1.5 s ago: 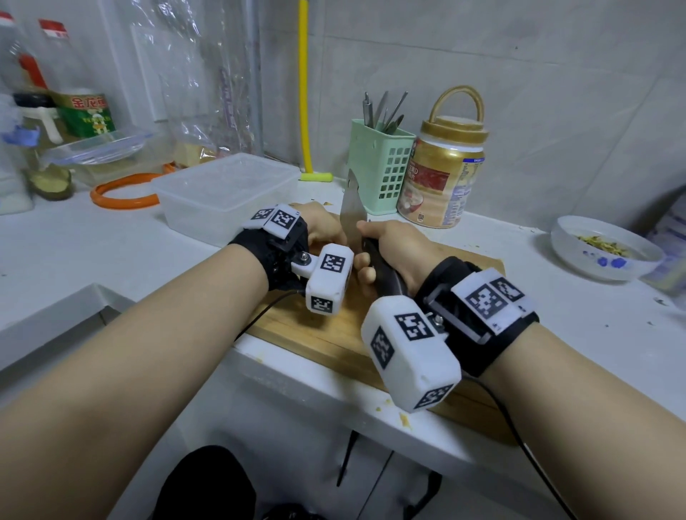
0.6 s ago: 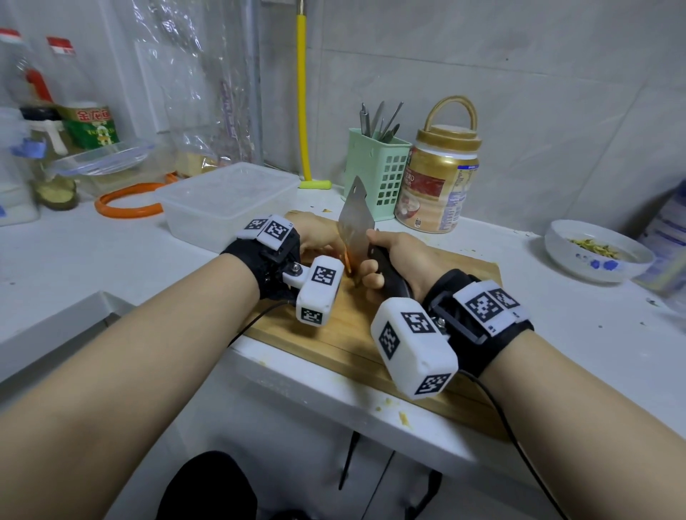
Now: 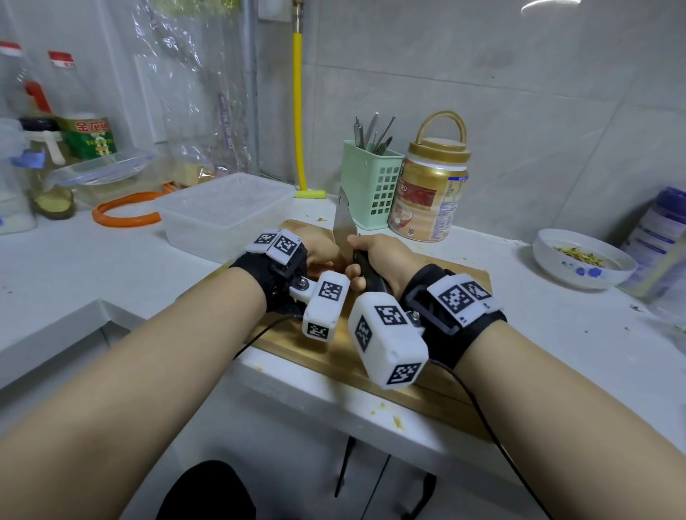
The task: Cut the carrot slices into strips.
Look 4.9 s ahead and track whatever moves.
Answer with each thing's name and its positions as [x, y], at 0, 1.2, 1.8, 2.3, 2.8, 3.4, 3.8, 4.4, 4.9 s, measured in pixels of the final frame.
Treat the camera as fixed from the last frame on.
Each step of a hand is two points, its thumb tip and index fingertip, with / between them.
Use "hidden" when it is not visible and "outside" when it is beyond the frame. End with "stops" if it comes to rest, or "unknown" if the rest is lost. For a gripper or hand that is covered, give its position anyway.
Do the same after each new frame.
steel cleaver with black handle: [348, 234] [387, 238] [354, 232] [331, 249] [390, 250] [385, 242] [377, 238] [378, 241] [367, 236]
long orange carrot slice: hidden [351, 262] [310, 250] [283, 248] [326, 251] [331, 273] [338, 273] [344, 279] [338, 280]
left hand: [340, 260]/[337, 260] [362, 271]/[343, 265] [304, 252]/[294, 253] [280, 256]/[268, 256] [299, 249]/[295, 252] [308, 250]/[310, 265] [318, 256]/[319, 243] [333, 282]/[342, 274] [325, 271]/[323, 263]
right hand: [349, 245]/[351, 258] [392, 240]/[398, 255] [361, 230]/[361, 249] [339, 243]/[341, 261] [397, 248]/[403, 263] [394, 240]/[397, 257] [387, 238]/[395, 257] [389, 240]/[396, 260] [380, 234]/[388, 253]

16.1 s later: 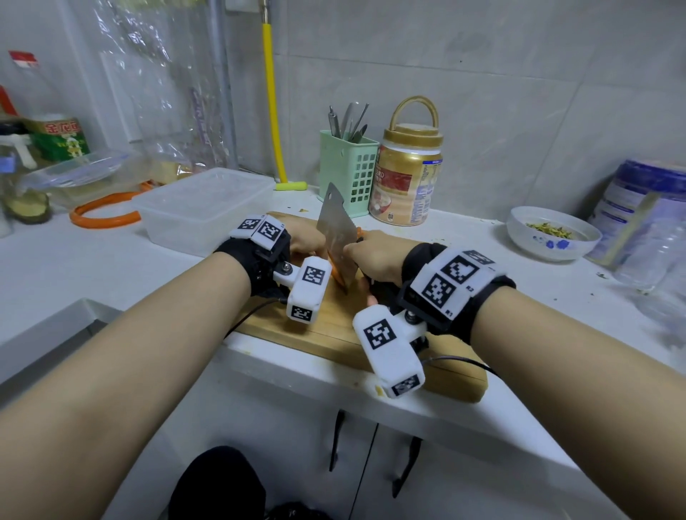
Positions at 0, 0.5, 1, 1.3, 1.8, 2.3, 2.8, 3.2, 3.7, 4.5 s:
steel cleaver with black handle: hidden [342, 238] [366, 238] [360, 233] [354, 230] [358, 226] [354, 219] [341, 222] [337, 226] [343, 231]
long orange carrot slice: hidden [332, 267] [335, 271] [329, 259] [327, 256] [334, 256] [336, 256] [328, 258] [326, 257] [323, 255]

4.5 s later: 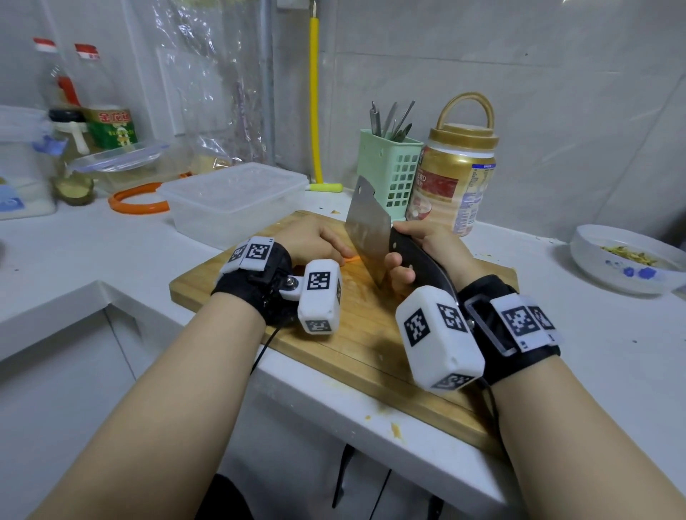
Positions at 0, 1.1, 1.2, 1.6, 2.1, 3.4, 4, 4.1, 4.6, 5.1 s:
steel cleaver with black handle: [373, 233] [361, 228] [358, 228] [365, 231] [368, 228] [361, 228] [380, 221] [374, 223] [366, 227] [362, 225]
right hand: [388, 228]/[384, 244] [366, 224]/[363, 243] [365, 224]/[362, 243] [381, 227]/[375, 241] [384, 225]/[384, 240] [366, 227]/[375, 242] [391, 216]/[387, 233] [388, 219]/[387, 234] [376, 224]/[375, 237] [369, 223]/[367, 237]

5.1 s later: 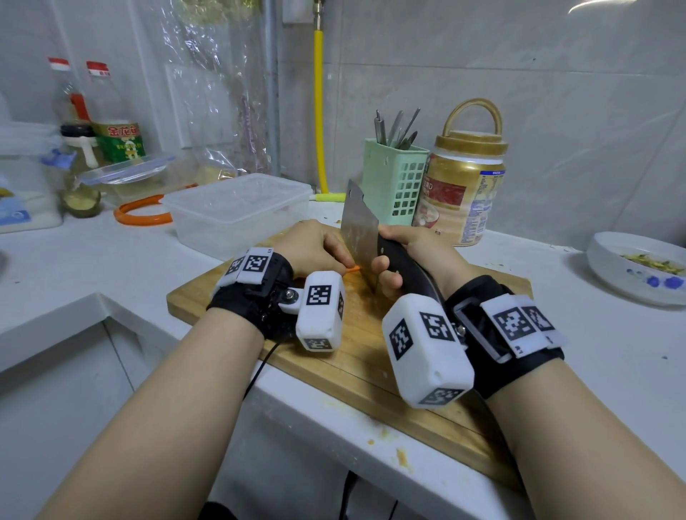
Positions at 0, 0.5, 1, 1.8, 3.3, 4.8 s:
steel cleaver with black handle: [364, 234] [375, 237] [369, 235] [370, 237] [373, 237] [378, 235]
right hand: [372, 232]/[371, 246] [387, 231]/[385, 246] [382, 233]/[376, 248] [383, 234]/[380, 250] [387, 233]/[387, 249] [392, 229]/[390, 244]

